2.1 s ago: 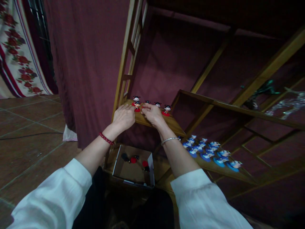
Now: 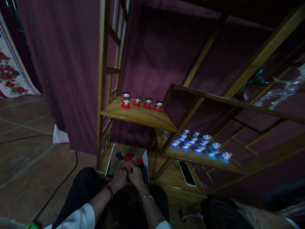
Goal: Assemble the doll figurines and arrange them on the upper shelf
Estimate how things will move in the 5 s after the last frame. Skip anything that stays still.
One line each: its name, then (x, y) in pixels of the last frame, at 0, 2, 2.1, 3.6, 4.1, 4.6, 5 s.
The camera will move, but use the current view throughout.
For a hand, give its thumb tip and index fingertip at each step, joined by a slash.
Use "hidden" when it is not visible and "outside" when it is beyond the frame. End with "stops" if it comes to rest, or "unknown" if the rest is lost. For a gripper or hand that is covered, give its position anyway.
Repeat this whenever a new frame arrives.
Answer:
left hand: (125, 178)/(129, 175) (121, 175)/(124, 175) (121, 175)/(124, 175) (123, 176)/(126, 170) stops
right hand: (131, 168)/(126, 166) (136, 168)/(137, 167) (135, 168)/(137, 167) (127, 162)/(127, 157) (129, 163)/(127, 160) (133, 171)/(134, 164) (134, 170)/(134, 168)

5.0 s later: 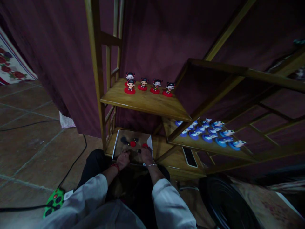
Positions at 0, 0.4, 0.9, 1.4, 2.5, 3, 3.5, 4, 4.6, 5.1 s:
black-haired, white-faced doll figurine: (140, 151) (136, 148) (134, 148) (134, 145) (134, 144) (134, 145) (135, 145) (136, 148) (135, 148) (135, 151)
left hand: (130, 158)/(131, 154) (132, 154)/(136, 145) (133, 148)/(135, 147) (134, 146)/(134, 146) (133, 142)/(133, 141) (133, 142)/(133, 142) (135, 147)/(134, 144) (136, 151)/(135, 148) (136, 152)/(134, 150) (135, 154)/(132, 153)
right hand: (139, 154)/(139, 151) (135, 149)/(135, 146) (136, 144)/(134, 144) (135, 145)/(135, 141) (136, 145)/(135, 140) (135, 145)/(135, 141) (135, 146)/(136, 142) (135, 148)/(136, 144) (135, 150)/(137, 145) (134, 153)/(136, 146)

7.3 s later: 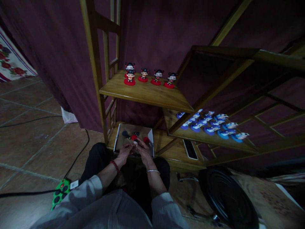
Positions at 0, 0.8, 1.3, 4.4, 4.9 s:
black-haired, white-faced doll figurine: (135, 144) (135, 142) (135, 143) (142, 141) (144, 141)
left hand: (135, 144)/(133, 146) (134, 145)/(133, 145) (133, 145)/(132, 145) (139, 137)/(138, 135) (140, 144)/(139, 141)
right hand: (136, 144)/(137, 138) (135, 144)/(136, 139) (135, 143)/(136, 139) (140, 142)/(142, 141) (143, 141)/(146, 140)

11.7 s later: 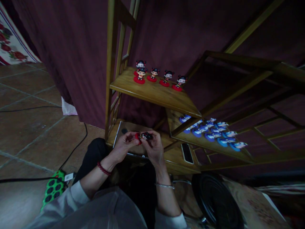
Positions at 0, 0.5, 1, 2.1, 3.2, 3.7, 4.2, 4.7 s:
left hand: (140, 141)/(139, 136) (140, 142)/(138, 135) (140, 142)/(138, 134) (140, 144)/(139, 135) (142, 145)/(139, 136) (141, 146)/(139, 136) (141, 147)/(141, 137) (140, 143)/(138, 137)

